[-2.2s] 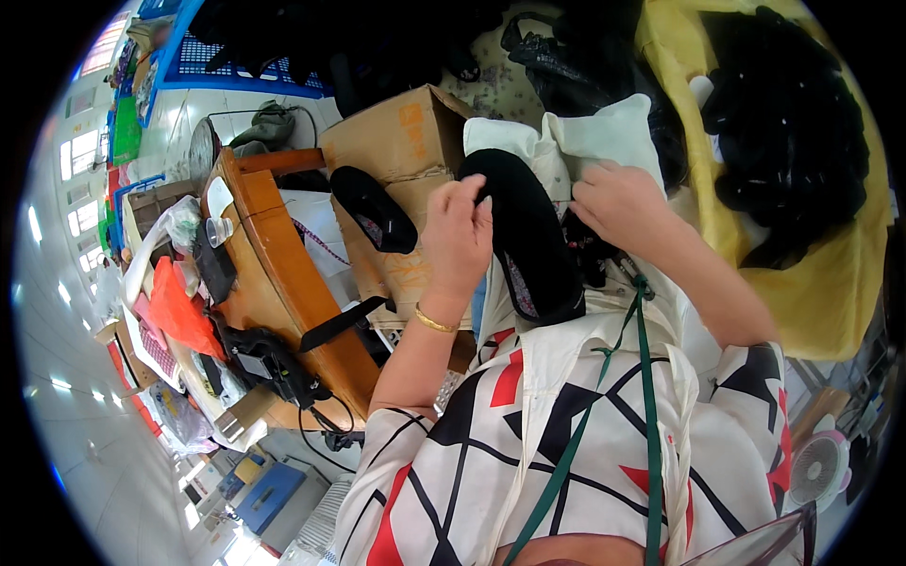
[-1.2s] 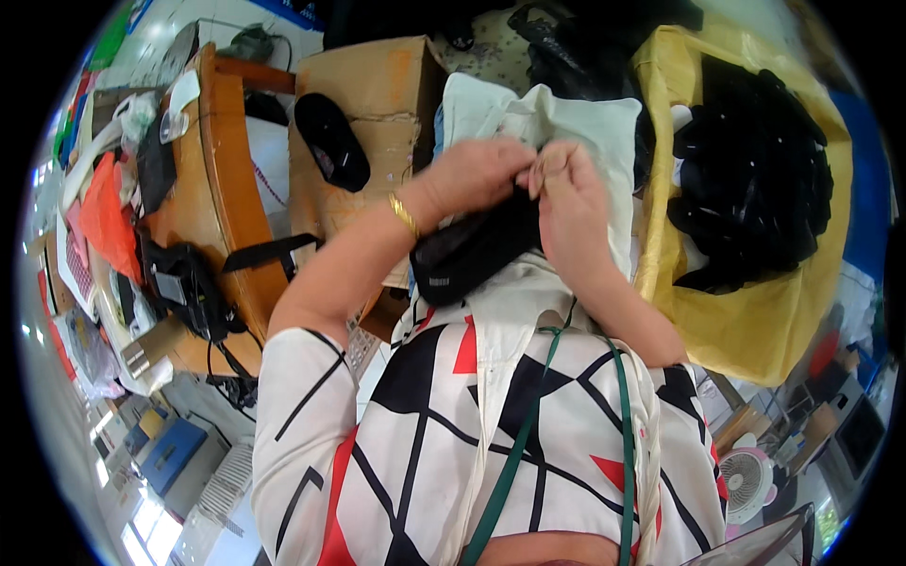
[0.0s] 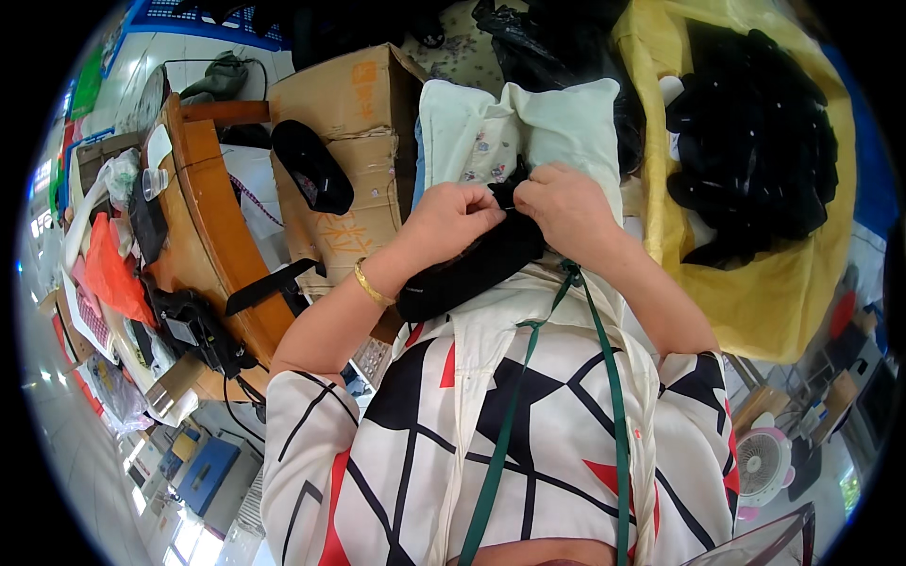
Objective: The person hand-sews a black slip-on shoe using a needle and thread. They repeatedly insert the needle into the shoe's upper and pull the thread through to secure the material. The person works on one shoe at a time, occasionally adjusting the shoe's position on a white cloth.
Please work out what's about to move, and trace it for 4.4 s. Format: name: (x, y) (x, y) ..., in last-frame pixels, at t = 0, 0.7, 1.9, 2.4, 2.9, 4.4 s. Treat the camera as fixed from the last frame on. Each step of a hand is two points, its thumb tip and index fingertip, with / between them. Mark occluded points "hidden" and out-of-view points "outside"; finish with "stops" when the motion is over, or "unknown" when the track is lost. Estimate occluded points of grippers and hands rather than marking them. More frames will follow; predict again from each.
black slip-on shoe: (478, 263) (482, 257) (494, 257) (485, 265) (482, 265) (501, 250)
left hand: (498, 217)/(490, 218) (491, 214)/(486, 218) (527, 211)/(494, 214) (511, 218)/(502, 221) (507, 212)/(505, 215) (512, 206)/(504, 204)
right hand: (528, 205)/(531, 206) (532, 190)/(535, 190) (535, 304)/(534, 295) (534, 209)/(535, 207) (516, 213)/(517, 210) (600, 151)/(613, 140)

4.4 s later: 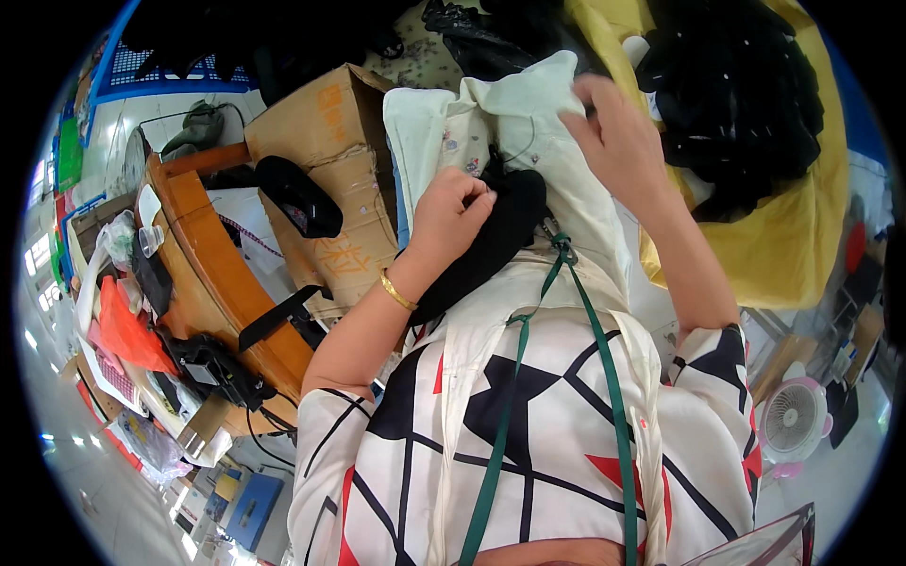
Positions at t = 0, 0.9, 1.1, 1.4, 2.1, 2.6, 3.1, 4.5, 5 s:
black slip-on shoe: (488, 243) (481, 255) (480, 254) (480, 254) (485, 252) (486, 244) (455, 191) hidden hidden
small metal thread snips: (549, 231) (525, 204) (524, 202) (522, 202) (545, 218) (560, 230) stops
left hand: (490, 197)/(482, 197) (490, 194)/(490, 195) (491, 194)/(490, 195) (491, 194)/(490, 195) (502, 211)/(493, 211) (494, 230)/(477, 232) (460, 226)/(459, 220) (459, 165)/(459, 160) (467, 171)/(465, 171)
right hand: (562, 124)/(575, 111) (526, 213)/(541, 198) (523, 209)/(540, 198) (518, 208)/(537, 199) (531, 202)/(545, 209) (596, 118)/(589, 125) (515, 183)/(531, 181) (650, 126)/(642, 139) (550, 165)/(551, 175)

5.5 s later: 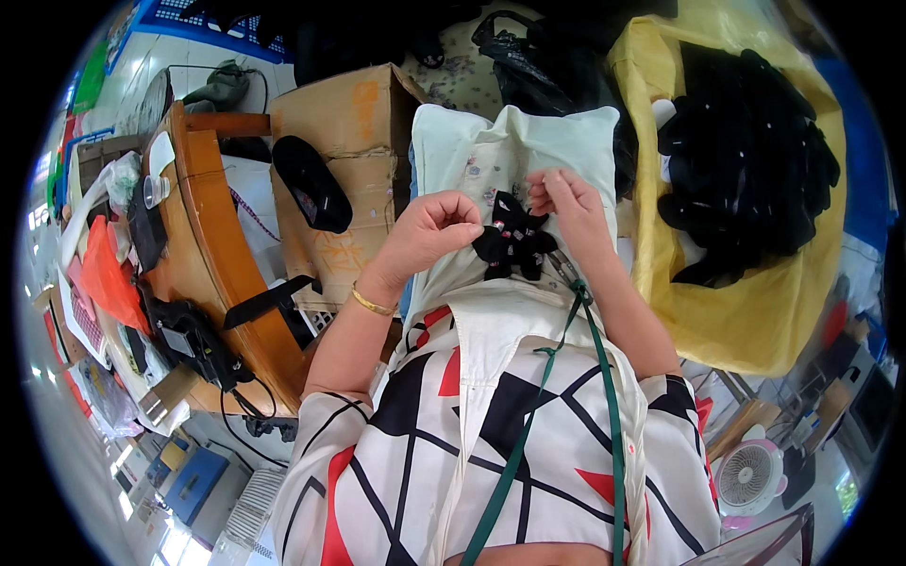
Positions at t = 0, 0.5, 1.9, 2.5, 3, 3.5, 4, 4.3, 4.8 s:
sewing needle with black thread: hidden hidden (504, 266) hidden hidden hidden (562, 274) hidden hidden
small black fabric bow: hidden (495, 222) (504, 279) (506, 284) (510, 278) (490, 261) (495, 245) (488, 242) (487, 227)
left hand: (476, 232)/(474, 231) (499, 235)/(500, 225) (479, 274)/(498, 261) (477, 278)/(498, 266) (497, 287)/(503, 271) (493, 272)/(497, 255) (485, 255)/(487, 238) (491, 256)/(489, 245) (298, 163)/(309, 167)
right hand: (535, 182)/(526, 189) (521, 209)/(523, 210) (524, 268)/(515, 264) (513, 272)/(516, 272) (521, 243)/(529, 238) (514, 272)/(508, 262) (577, 271)/(574, 274) (520, 237)/(519, 223) (516, 227)/(519, 222)

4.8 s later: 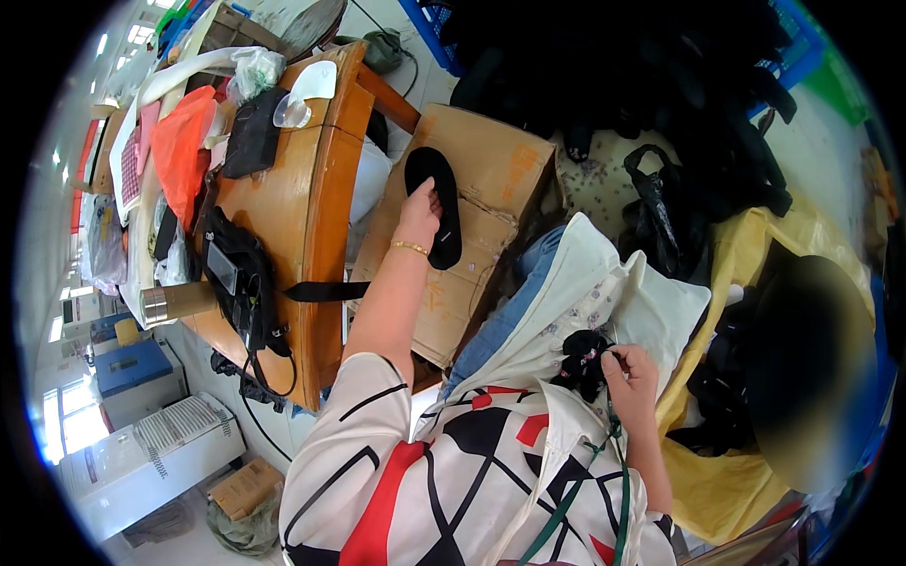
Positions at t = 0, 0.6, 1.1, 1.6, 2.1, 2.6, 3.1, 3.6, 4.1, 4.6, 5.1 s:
black slip-on shoe: (436, 207) (527, 313) (551, 332) (549, 331) (550, 331) (551, 334) (547, 332) (544, 332) (586, 314) (613, 347) (613, 347)
sewing needle with black thread: hidden hidden (591, 337) (569, 336) (567, 339) (568, 344) (568, 342) (568, 322) hidden hidden hidden
small black fabric bow: (591, 348) (598, 333) hidden hidden hidden hidden hidden hidden (591, 362) (600, 363) (581, 378)
left hand: (429, 175)/(434, 182) (546, 322)/(542, 317) (563, 327)/(573, 332) (559, 332)/(565, 331) (560, 332)/(564, 334) (563, 339)/(571, 334) (557, 332)/(555, 338) (565, 339)/(570, 347) (586, 377)/(588, 362) (603, 379)/(599, 375) (590, 374)/(587, 367)
right hand: (606, 357)/(609, 354) (612, 344)/(608, 336) (582, 362)/(583, 354) (577, 357)/(573, 350) (576, 359)/(572, 351) (573, 355)/(573, 353) (573, 358)/(576, 349) (571, 344)/(573, 340) (648, 363)/(652, 361) (655, 377)/(646, 379) (656, 388)/(649, 384)

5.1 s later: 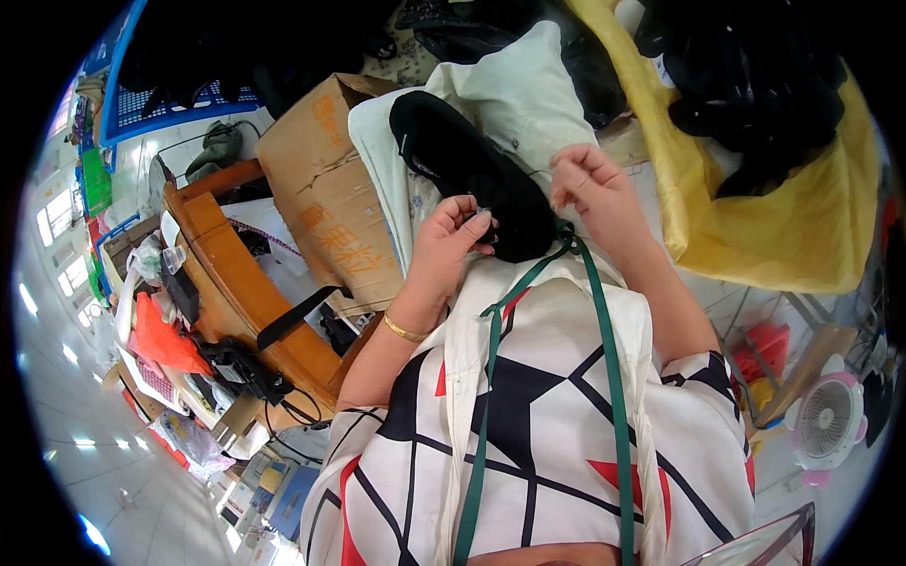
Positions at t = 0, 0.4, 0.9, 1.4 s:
small black fabric bow: (484, 222) (486, 217) (486, 217) (505, 217)
right hand: (561, 162)/(551, 165) (520, 221)/(512, 214) (519, 222)/(511, 215) (521, 225)/(528, 229)

